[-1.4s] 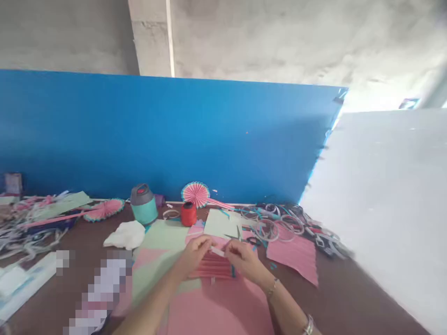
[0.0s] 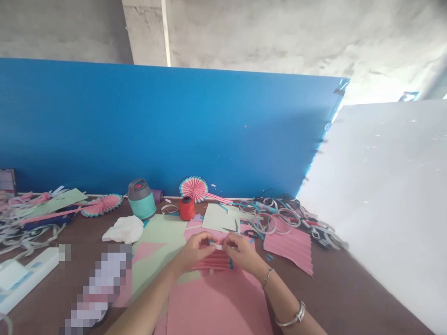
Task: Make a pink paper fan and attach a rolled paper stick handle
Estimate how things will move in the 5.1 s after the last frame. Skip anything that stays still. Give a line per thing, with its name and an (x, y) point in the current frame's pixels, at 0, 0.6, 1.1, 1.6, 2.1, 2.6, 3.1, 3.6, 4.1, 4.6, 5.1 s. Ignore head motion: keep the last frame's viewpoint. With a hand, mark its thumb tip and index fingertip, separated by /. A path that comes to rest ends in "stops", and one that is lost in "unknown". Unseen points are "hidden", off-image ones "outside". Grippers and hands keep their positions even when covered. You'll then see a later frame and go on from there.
pink rolled paper stick: (217, 239) (217, 239) (220, 234) (217, 235) (224, 247) (226, 251) (220, 242) (219, 237) stops
white tape strip: (217, 246) (216, 245) (229, 239) (231, 237) (233, 235) (232, 238) (231, 238) (216, 238) stops
left hand: (216, 248)/(219, 243) (210, 252)/(219, 243) (212, 235)/(213, 234) (207, 227)/(209, 232) (212, 239)/(213, 234) (210, 235)/(212, 229) (210, 234)/(209, 233) (211, 231)/(210, 230) (214, 236)/(215, 235) stops
right hand: (226, 246)/(227, 251) (226, 245)/(228, 251) (231, 241)/(228, 231) (228, 239)/(224, 235) (228, 243)/(231, 236) (228, 248)/(229, 238) (228, 247)/(229, 239) (222, 242)/(226, 249) stops

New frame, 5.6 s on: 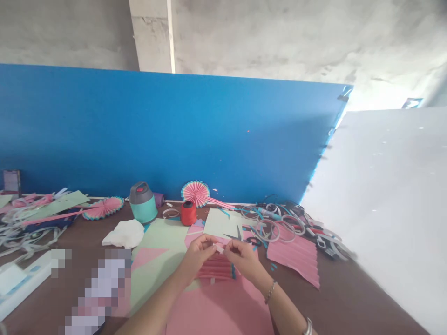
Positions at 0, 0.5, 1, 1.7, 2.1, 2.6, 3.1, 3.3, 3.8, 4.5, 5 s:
pink rolled paper stick: (221, 243) (220, 242) (222, 242) (218, 234) (219, 235) (218, 238) (213, 239) (212, 239) stops
white tape strip: (219, 248) (220, 246) (220, 244) (218, 238) (218, 239) (217, 242) (213, 240) (212, 239) stops
left hand: (219, 247)/(219, 243) (219, 246)/(218, 245) (215, 242)/(215, 239) (205, 235)/(205, 230) (205, 237)/(206, 231) (207, 241)/(208, 234) (200, 233)/(201, 223) (197, 228)/(196, 219) (195, 225)/(193, 216) (198, 229)/(192, 216) (197, 226)/(190, 215)
right hand: (227, 253)/(230, 258) (227, 250)/(226, 254) (230, 251)/(228, 239) (236, 240)/(239, 249) (236, 239)/(241, 250) (235, 242)/(239, 252) (230, 244)/(233, 251) (227, 245)/(233, 256) (224, 247)/(230, 256) stops

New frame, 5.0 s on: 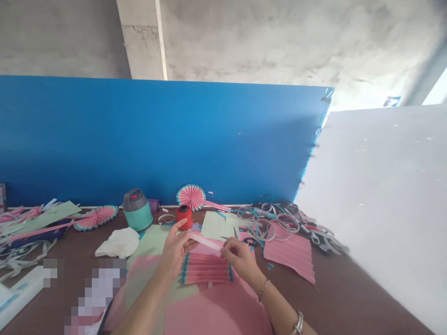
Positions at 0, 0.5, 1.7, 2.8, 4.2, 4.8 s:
pink rolled paper stick: (206, 242) (206, 242) (204, 241) (208, 245) (218, 238) (211, 244)
white tape strip: (206, 242) (206, 242) (212, 243) (209, 246) (218, 238) hidden
left hand: (193, 231)/(186, 219) (192, 230)/(185, 220) (207, 237)/(210, 239) (197, 231)/(198, 234) (202, 237)/(202, 241) (217, 244)/(217, 251)
right hand: (223, 250)/(227, 258) (224, 250)/(228, 257) (223, 247)/(226, 256) (222, 254)/(218, 253) (236, 237)/(236, 232) (221, 249)/(217, 254)

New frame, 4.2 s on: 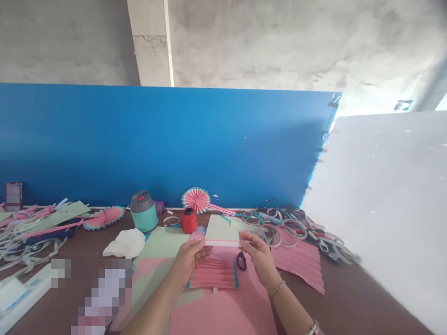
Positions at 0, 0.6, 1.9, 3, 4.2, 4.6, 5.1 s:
pink rolled paper stick: (223, 243) (216, 248) (221, 249) stops
left hand: (207, 241)/(206, 245) (222, 249)/(222, 256) (222, 252)/(227, 252) (223, 254)/(226, 257) (220, 257)/(225, 260) stops
right hand: (241, 242)/(241, 236) (226, 254)/(222, 259) (229, 252)/(219, 246) (227, 252)/(222, 256) stops

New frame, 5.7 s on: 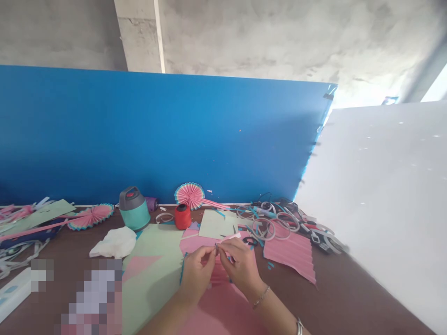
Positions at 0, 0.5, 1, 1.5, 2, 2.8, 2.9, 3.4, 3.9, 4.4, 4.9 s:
left hand: (214, 250)/(219, 252) (214, 251)/(219, 253) (215, 252)/(220, 254) (214, 251)/(219, 252) (214, 251)/(219, 254) (214, 251)/(218, 251) (214, 251)/(218, 249) (214, 250)/(218, 251) (214, 251)/(219, 251) (215, 252)/(220, 254) (209, 243)/(211, 244)
right hand: (221, 249)/(215, 250) (223, 249)/(219, 252) (224, 251)/(220, 253) (222, 249)/(216, 252) (222, 249)/(216, 253) (222, 250)/(215, 252) (222, 249)/(214, 250) (221, 250)/(213, 251) (221, 248)/(216, 253) (221, 249)/(217, 256) (239, 238)/(235, 240)

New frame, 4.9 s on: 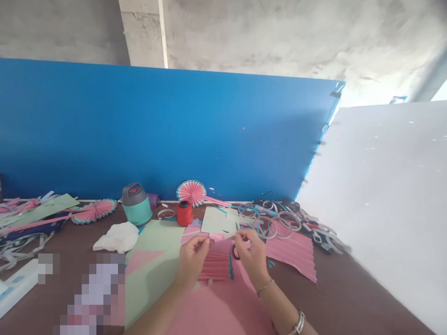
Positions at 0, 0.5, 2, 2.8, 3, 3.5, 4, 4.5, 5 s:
pink rolled paper stick: (221, 237) (195, 214) (222, 235) (219, 234) (221, 235) (221, 234) (222, 237) (225, 235) (225, 235)
pleated pink paper with teal edges: (211, 266) (211, 266) (222, 249) (242, 257) (244, 245) (240, 245) (233, 246) (229, 242) (229, 242)
white tape strip: (226, 238) (271, 223) hidden hidden hidden hidden hidden hidden hidden
left hand: (210, 240)/(212, 241) (178, 220)/(179, 222) (206, 239)/(210, 239) (205, 237)/(207, 237) (206, 236)/(207, 237) (204, 237)/(207, 237) (210, 242)/(214, 241) (212, 246)/(218, 245) (213, 247)/(219, 246)
right hand: (240, 236)/(236, 238) (271, 220)/(273, 223) (227, 247)/(216, 243) (233, 234)/(232, 239) (238, 235)/(231, 227) (233, 244)/(220, 243) (226, 246)/(221, 245) stops

